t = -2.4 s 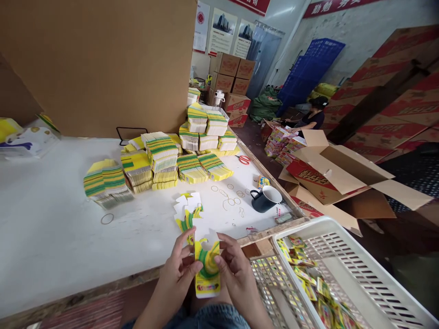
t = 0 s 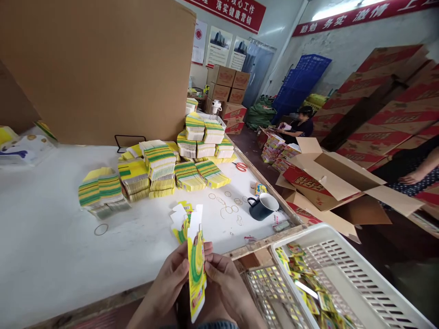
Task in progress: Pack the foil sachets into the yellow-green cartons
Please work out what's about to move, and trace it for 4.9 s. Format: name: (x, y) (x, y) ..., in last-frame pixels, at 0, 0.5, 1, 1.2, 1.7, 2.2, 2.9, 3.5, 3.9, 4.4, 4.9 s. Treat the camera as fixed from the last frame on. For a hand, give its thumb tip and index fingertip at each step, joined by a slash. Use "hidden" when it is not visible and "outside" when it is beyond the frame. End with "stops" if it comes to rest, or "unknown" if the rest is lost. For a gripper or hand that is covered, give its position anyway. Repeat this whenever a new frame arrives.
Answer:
yellow-green carton: (196, 265) (201, 281) (207, 299) (193, 290) (201, 274) (203, 288) (203, 288) (206, 279) (205, 278) (221, 292) hidden

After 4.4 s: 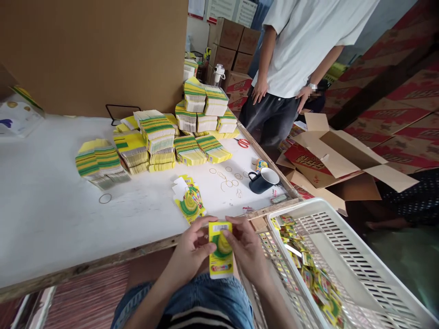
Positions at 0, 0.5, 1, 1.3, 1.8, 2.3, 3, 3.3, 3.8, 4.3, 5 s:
yellow-green carton: (190, 201) (191, 200) (190, 211) (190, 226) (196, 224) (199, 235) (211, 244) (210, 241) (212, 243) (305, 225) hidden
left hand: (218, 242)/(217, 216) (196, 225)/(200, 217) (180, 213)/(180, 203) (187, 227)/(196, 211) (193, 222)/(195, 212) (196, 228)/(186, 208) (209, 237)/(206, 213) (209, 236)/(212, 215) (210, 237)/(212, 213) (209, 221)/(209, 203) (190, 208)/(185, 194)
right hand: (229, 231)/(227, 220) (205, 212)/(205, 206) (205, 212)/(202, 212) (198, 227)/(196, 225) (201, 227)/(202, 232) (206, 225)/(208, 214) (224, 220)/(218, 210) (218, 227)/(215, 215) (219, 230)/(217, 217) (283, 218)/(285, 212) (200, 204)/(195, 211)

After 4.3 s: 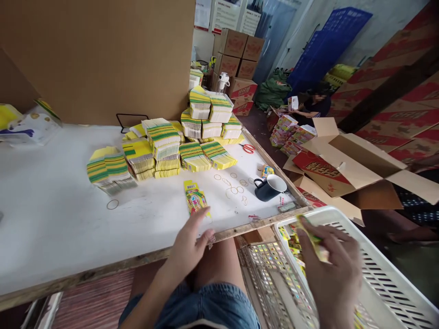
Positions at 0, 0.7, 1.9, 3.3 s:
yellow-green carton: (196, 198) (193, 205) (196, 237) (202, 270)
left hand: (213, 232)/(213, 212) (194, 217)/(189, 203) (196, 226)/(201, 223) (203, 255)/(204, 224)
right hand: (290, 231)/(292, 224) (204, 213)/(199, 220) (201, 238)/(203, 243) (220, 233)/(211, 223)

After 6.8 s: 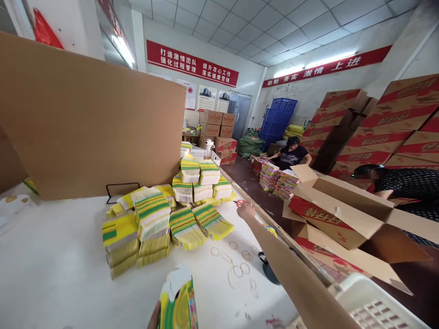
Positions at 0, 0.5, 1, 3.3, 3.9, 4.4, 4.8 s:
red-handled scissors: (239, 204) (240, 207) (244, 218) (253, 239) stops
right hand: (237, 204)/(240, 202) (239, 201)/(242, 200) (239, 214)/(233, 216) outside outside outside outside

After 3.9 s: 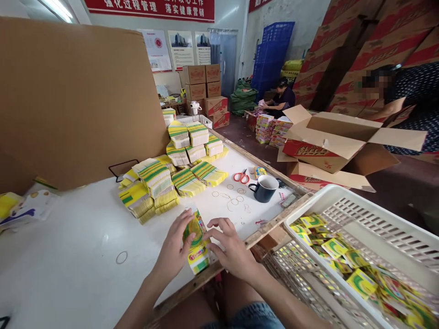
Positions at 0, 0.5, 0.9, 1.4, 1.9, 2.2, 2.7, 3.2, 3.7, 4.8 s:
bundle of flat yellow-green cartons: (197, 243) (199, 243) (198, 242) (190, 228) stops
yellow-green carton: hidden hidden hidden (201, 233) (202, 265) (210, 276) (205, 267) (204, 285) (200, 274) (200, 271)
left hand: (190, 231)/(193, 216) (192, 234)/(197, 219) (193, 238)/(197, 220) (205, 256)/(205, 232) (197, 283)/(216, 250) (205, 279)/(216, 261) (207, 269)/(213, 254) (204, 287)/(214, 275) (206, 283)/(214, 269) (199, 270)/(204, 252)
right hand: (211, 242)/(203, 240) (220, 250)/(211, 254) (233, 257)/(225, 259) (212, 242)/(207, 235) (218, 266)/(219, 263) (215, 265)/(204, 253) (218, 250)/(209, 245) (207, 290)/(207, 280) (210, 285)/(208, 278) (200, 280)/(203, 248)

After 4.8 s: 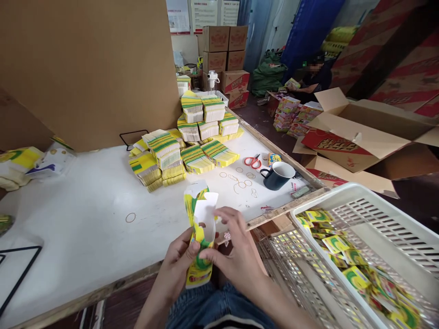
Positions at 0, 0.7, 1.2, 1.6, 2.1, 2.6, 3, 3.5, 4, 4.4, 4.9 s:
yellow-green carton: (202, 240) (206, 235) (204, 232) (209, 236) (206, 236) (204, 242) (217, 238) (226, 268) (223, 257) (224, 257) (242, 264)
left hand: (203, 240)/(208, 224) (203, 233)/(206, 225) (200, 230)/(206, 226) (201, 232)/(206, 220) (195, 231)/(201, 224) (199, 230)/(200, 223) (210, 236)/(196, 217) (220, 267)/(215, 248) (218, 253)/(219, 230) (219, 251)/(219, 226) (234, 251)/(235, 225)
right hand: (202, 249)/(208, 221) (214, 237)/(209, 233) (208, 246)/(200, 238) (213, 247)/(203, 233) (217, 245)/(206, 239) (214, 247)/(203, 248) (226, 236)/(224, 226) (228, 241)/(228, 250) (229, 243)/(223, 230) (227, 247)/(225, 230) (251, 235)/(243, 229)

